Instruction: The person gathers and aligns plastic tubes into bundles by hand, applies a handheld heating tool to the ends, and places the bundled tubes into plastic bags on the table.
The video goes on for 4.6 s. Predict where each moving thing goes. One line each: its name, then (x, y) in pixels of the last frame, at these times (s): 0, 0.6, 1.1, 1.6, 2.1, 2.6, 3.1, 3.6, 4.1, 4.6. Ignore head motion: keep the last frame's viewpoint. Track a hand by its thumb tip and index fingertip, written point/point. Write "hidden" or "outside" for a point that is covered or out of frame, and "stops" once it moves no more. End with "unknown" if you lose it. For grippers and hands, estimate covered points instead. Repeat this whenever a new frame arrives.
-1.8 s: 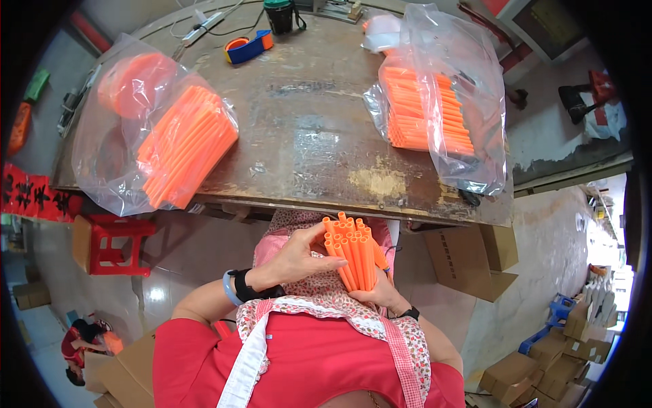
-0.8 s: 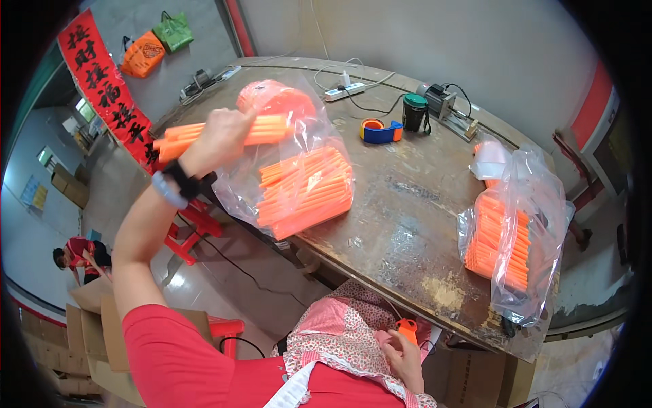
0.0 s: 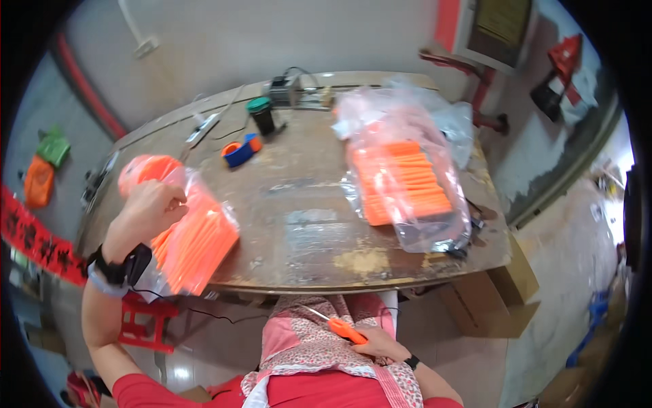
bundle of orange plastic tubes: hidden hidden (389, 153) (408, 156) (370, 177) (317, 215) (315, 217) (308, 195) (287, 211) (282, 207)
orange handheld tool with metal nozzle: (344, 329) (382, 333) (390, 333) (396, 334) (433, 347) (413, 353) (420, 335) (410, 337) (376, 336) (382, 319)
left hand: (176, 212)/(181, 198) (410, 185)/(410, 171) (415, 188)/(411, 159) (426, 173)/(434, 151) (386, 184)/(412, 168) (338, 234)/(353, 225) (333, 234)/(347, 226) (333, 191)/(327, 170) (261, 189)/(261, 193) (254, 189)/(262, 193)
right hand: (351, 349)/(349, 332) (371, 356)/(366, 336) (374, 356)/(370, 338) (378, 357)/(376, 336) (414, 358)/(417, 346) (412, 360)/(418, 337) (408, 355)/(413, 333) (400, 353)/(405, 332) (371, 351)/(371, 327) (375, 337)/(379, 313)

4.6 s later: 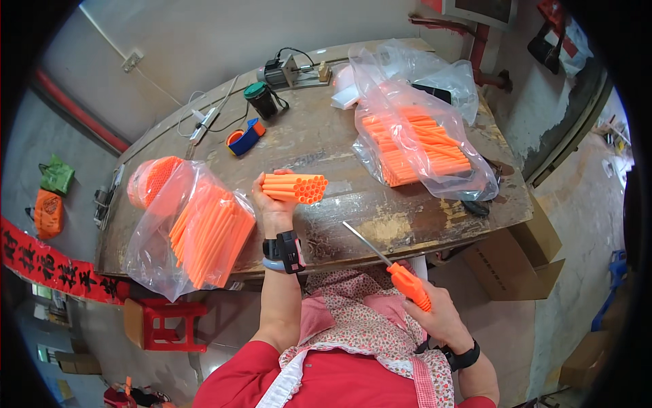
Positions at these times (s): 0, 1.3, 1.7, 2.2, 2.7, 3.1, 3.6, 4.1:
bundle of orange plastic tubes: (292, 187) (342, 176) (323, 210) (331, 298) (338, 302) (337, 301) (335, 304) (330, 307)
orange handheld tool with metal nozzle: (409, 286) (442, 291) (391, 306) (409, 280) stops
left hand: (261, 173)/(270, 175) (351, 180)/(360, 159) (325, 226)/(332, 195) (341, 317)/(334, 290) (342, 321)/(340, 296) (342, 317)/(340, 297) (338, 321)/(336, 298) (332, 313)/(329, 286)
right hand: (404, 306)/(406, 281) (435, 315)/(441, 292) (393, 319)/(387, 302) (339, 318)/(332, 282) (338, 316)/(330, 288) (338, 313)/(330, 287) (335, 317)/(330, 280) (325, 307)/(317, 283)

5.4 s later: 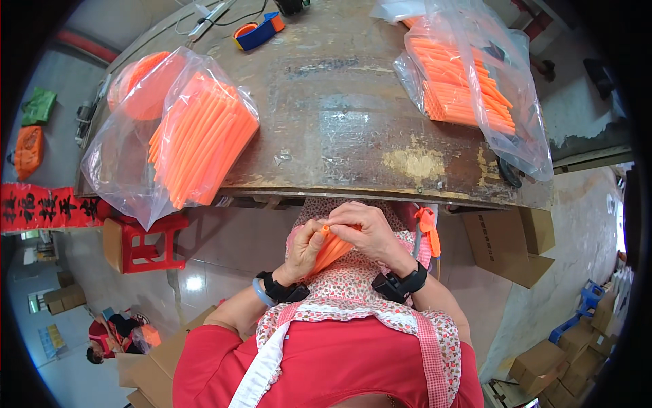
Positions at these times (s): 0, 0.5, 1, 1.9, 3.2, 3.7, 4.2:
bundle of orange plastic tubes: (331, 248) (332, 247) (343, 249) (348, 243) (329, 228) (336, 233) (336, 233)
left hand: (322, 235)/(324, 238) (325, 238)/(327, 231) (347, 270)/(342, 236) (349, 264)/(350, 231) (346, 240)/(354, 202) (338, 248)/(340, 230) unknown
right hand: (334, 229)/(329, 222) (335, 228)/(326, 219) (388, 187)/(351, 174) (395, 185)/(359, 175) (331, 293)/(317, 263) (341, 237)/(334, 214) (340, 239)/(333, 227)

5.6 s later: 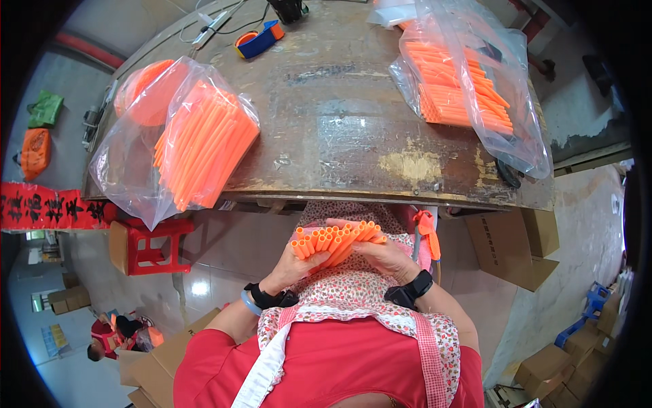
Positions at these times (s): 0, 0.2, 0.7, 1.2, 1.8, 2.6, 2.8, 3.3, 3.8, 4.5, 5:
bundle of orange plastic tubes: (335, 243) (335, 242) (343, 231) (344, 229) (329, 236) (180, 122) hidden hidden hidden hidden hidden
bundle of orange plastic tubes: hidden hidden hidden hidden hidden hidden hidden hidden hidden (443, 71) (488, 71)
orange handheld tool with metal nozzle: (428, 232) (428, 232) (428, 232) (428, 232) (428, 232) (425, 226) (426, 228) (408, 244) (406, 255) stops
left hand: (327, 255)/(328, 236) (326, 253)/(329, 236) (344, 257)/(341, 223) (344, 256)/(339, 219) (338, 264)/(344, 229) (195, 117)/(181, 103) (187, 128)/(178, 96) (466, 72)/(470, 67) (474, 96)/(473, 91) (460, 89)/(457, 82) (497, 87)/(514, 77)

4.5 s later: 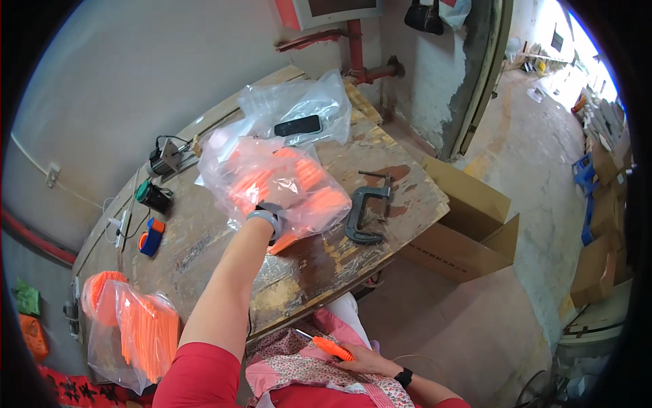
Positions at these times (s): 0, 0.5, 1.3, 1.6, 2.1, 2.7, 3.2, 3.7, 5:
bundle of orange plastic tubes: (277, 184) (269, 182) (189, 275) (185, 253) (188, 275) (188, 278) (176, 260) (182, 264) (249, 377)
orange handheld tool with metal nozzle: (332, 349) (334, 349) (353, 354) (340, 354) (321, 348) (298, 360) (335, 330) (346, 327) (279, 345)
left hand: (299, 187)/(294, 182) (288, 185)/(293, 162) (207, 277)/(215, 267) (211, 276)/(198, 258) (164, 267)/(167, 262) (163, 270)/(168, 261) (185, 254)/(175, 242) (199, 261)/(200, 252) (262, 392)/(261, 373)
right hand: (338, 365)/(337, 352) (339, 370)/(333, 346) (351, 374)/(349, 353) (338, 374)/(334, 350) (319, 372)/(315, 345) (303, 371)/(292, 344) (332, 355)/(331, 332) (341, 353)/(340, 328) (248, 392)/(235, 369)

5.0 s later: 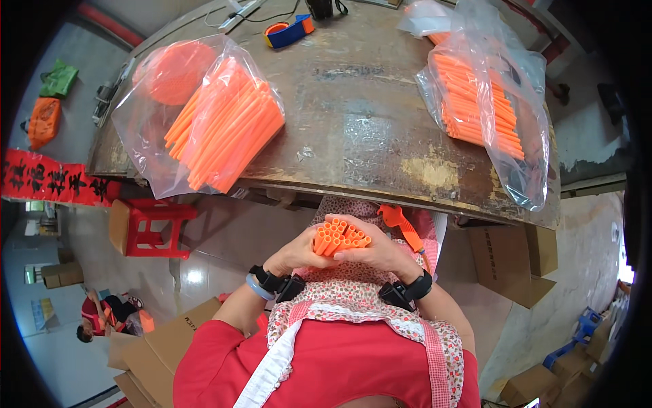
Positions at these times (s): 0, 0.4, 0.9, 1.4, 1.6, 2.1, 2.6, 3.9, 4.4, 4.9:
left hand: (335, 263)/(347, 240) (332, 259)/(343, 235) (341, 259)/(347, 240) (332, 244)/(342, 231) (332, 242)/(339, 227) (336, 242)/(338, 228) (338, 239)/(339, 227) (334, 238)/(330, 226) (333, 236)/(324, 224) (334, 238)/(323, 227)
right hand: (336, 258)/(327, 220) (338, 252)/(329, 217) (342, 251)/(332, 218) (341, 238)/(337, 214) (342, 238)/(336, 213) (345, 236)/(341, 208) (343, 226)/(341, 216) (342, 229)/(344, 225) (339, 214)/(339, 198) (336, 218)/(335, 214)

